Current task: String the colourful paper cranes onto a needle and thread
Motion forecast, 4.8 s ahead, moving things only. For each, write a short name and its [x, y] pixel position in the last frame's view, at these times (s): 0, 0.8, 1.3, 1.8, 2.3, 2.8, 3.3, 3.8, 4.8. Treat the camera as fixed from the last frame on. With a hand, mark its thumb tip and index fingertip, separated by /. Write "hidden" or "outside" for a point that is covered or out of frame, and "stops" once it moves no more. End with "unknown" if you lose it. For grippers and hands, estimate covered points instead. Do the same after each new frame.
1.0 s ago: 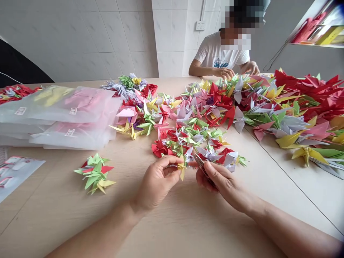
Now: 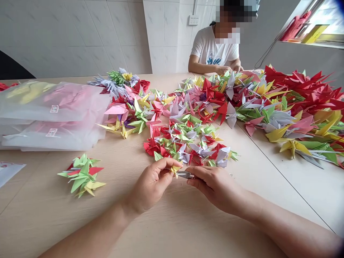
small metal thread snips: [185, 175] [186, 175] [186, 175] [186, 174] [186, 175] [186, 175] [185, 173] [185, 175] [198, 167]
small yellow paper crane: [175, 171] [177, 171] [177, 171] [177, 170] [177, 171] [177, 171] [176, 169] [177, 171] [179, 179]
left hand: [175, 171]/[183, 167] [176, 173]/[183, 166] [175, 173]/[183, 165] [178, 173]/[183, 165] [177, 173]/[184, 165] [178, 174]/[184, 165] [178, 172]/[183, 166] [178, 174]/[183, 166] [184, 185]/[184, 171]
right hand: [191, 179]/[184, 176] [191, 179]/[186, 178] [191, 179]/[184, 177] [190, 178]/[185, 177] [190, 180]/[185, 178] [190, 180]/[186, 180] [190, 177]/[189, 180] [189, 179]/[186, 178] [188, 175]/[187, 165]

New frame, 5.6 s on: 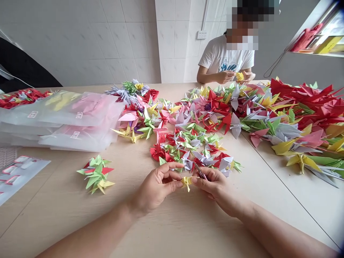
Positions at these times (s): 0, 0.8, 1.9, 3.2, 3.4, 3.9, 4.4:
small metal thread snips: [200, 173] [198, 182] [201, 173] [197, 179] [197, 178] [196, 176] [195, 179]
small yellow paper crane: [186, 182] [188, 191] [184, 182] [189, 188] [189, 188] [186, 184] [185, 184]
left hand: [185, 181]/[184, 167] [189, 190]/[187, 177] [178, 174]/[178, 167] [188, 186]/[189, 178] [187, 187]/[188, 178] [186, 183]/[186, 178] [188, 184]/[187, 180]
right hand: [192, 178]/[199, 186] [187, 192]/[194, 195] [192, 179]/[201, 190] [188, 185]/[197, 192] [188, 185]/[197, 193] [188, 177]/[191, 191] [184, 183]/[196, 192]

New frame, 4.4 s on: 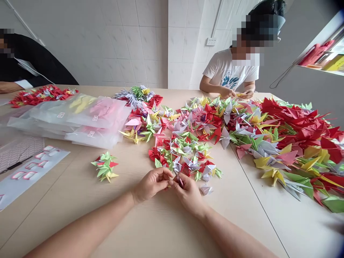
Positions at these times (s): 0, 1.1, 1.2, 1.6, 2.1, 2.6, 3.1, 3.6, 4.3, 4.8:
small metal thread snips: [179, 180] [178, 184] [178, 185] [190, 212] [188, 211] [189, 213] [186, 209] [191, 154] [178, 169] [174, 169]
small yellow paper crane: [171, 182] [159, 188] [144, 186] [97, 168] hidden hidden hidden hidden hidden hidden
small red paper crane: hidden hidden hidden hidden hidden [151, 156] [141, 155] [161, 155] [165, 160] [166, 161]
left hand: [173, 183]/[174, 180] [154, 191]/[160, 187] [138, 190]/[144, 185] [95, 173]/[98, 166] [139, 166]/[143, 155] [150, 160]/[153, 155] [143, 156]/[144, 152] [165, 159]/[164, 152] [165, 162]/[168, 158] [165, 162]/[168, 159]
right hand: [171, 182]/[179, 189] [172, 184]/[172, 189] [173, 186]/[173, 191] [186, 213]/[184, 218] [187, 214]/[184, 217] [189, 216]/[184, 215] [186, 214]/[185, 220] [191, 156]/[182, 155] [176, 168]/[176, 174] [174, 171]/[175, 176]

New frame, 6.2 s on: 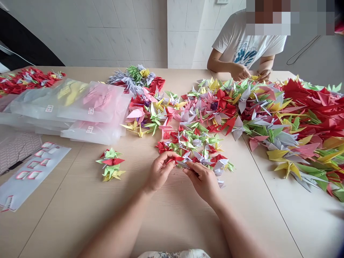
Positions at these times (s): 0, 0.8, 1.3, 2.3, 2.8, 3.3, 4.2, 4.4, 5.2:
small metal thread snips: [184, 165] [186, 165] [185, 164] [196, 166] [196, 166] [196, 168] [200, 165] stops
small red paper crane: [176, 159] [176, 160] [176, 160] [185, 168] [185, 169] [185, 174] [184, 171] [184, 170] [185, 165]
left hand: [176, 160]/[179, 158] [176, 160]/[180, 158] [177, 160]/[179, 158] [186, 168]/[183, 167] [184, 168]/[182, 165] [184, 175]/[178, 170] [177, 167]/[172, 164] [176, 166]/[172, 162] [180, 165]/[181, 161]
right hand: [186, 169]/[185, 169] [186, 169]/[186, 173] [187, 168]/[185, 170] [188, 166]/[194, 172] [187, 169]/[192, 174] [188, 174]/[194, 180] [192, 169]/[197, 176] [192, 169]/[196, 177] [191, 166]/[195, 174]

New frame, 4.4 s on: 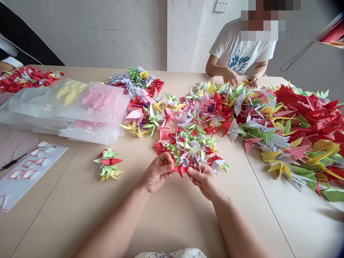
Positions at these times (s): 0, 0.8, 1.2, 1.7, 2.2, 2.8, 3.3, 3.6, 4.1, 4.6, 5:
small metal thread snips: [197, 164] [195, 163] [192, 166] [192, 164] [187, 162] [183, 168] [181, 168] [181, 167] [182, 167] [182, 167] [188, 165]
small red paper crane: [181, 170] [182, 165] [178, 164] [172, 158] [170, 159] [171, 162] [171, 163] [172, 163] [172, 163] [172, 163] [128, 150]
left hand: [174, 166]/[169, 162] [177, 165]/[179, 160] [179, 167]/[181, 161] [169, 156]/[175, 154] [167, 154]/[173, 150] [169, 155]/[174, 157] [170, 156]/[175, 159] [170, 156]/[175, 159] [170, 156]/[175, 159] [170, 156]/[175, 158] [123, 154]/[143, 140]
right hand: [188, 169]/[192, 176] [188, 165]/[192, 173] [185, 167]/[189, 177] [186, 167]/[187, 174] [187, 165]/[183, 170] [181, 170]/[191, 178] [180, 170]/[190, 178] [180, 170]/[189, 179] [181, 170]/[189, 180] [182, 169]/[188, 178] [185, 166]/[191, 176]

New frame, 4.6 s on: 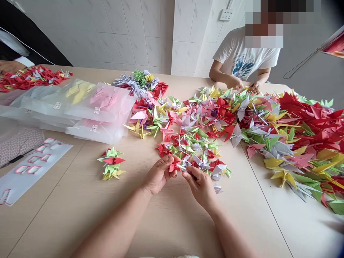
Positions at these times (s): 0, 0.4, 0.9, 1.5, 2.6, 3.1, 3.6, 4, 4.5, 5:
small metal thread snips: [184, 169] [191, 168] [192, 166] [191, 168] [196, 171] [193, 170] [188, 166] [185, 165] stops
small red paper crane: [175, 165] [133, 150] [124, 158] stops
small red paper crane: hidden [161, 150] [161, 150] [164, 151] [186, 167] [185, 165] [178, 163] stops
left hand: [173, 158]/[178, 161] [128, 153]/[148, 141] [158, 149]/[157, 147] [164, 153]/[164, 149] [184, 172]/[186, 166] [182, 167]/[183, 164] [176, 160]/[177, 159] stops
right hand: [184, 172]/[190, 182] [187, 169]/[193, 179] [188, 169]/[190, 173] [185, 170]/[185, 166] [189, 170]/[192, 177] [186, 171]/[185, 171] [187, 170]/[184, 170] [185, 170]/[188, 178] stops

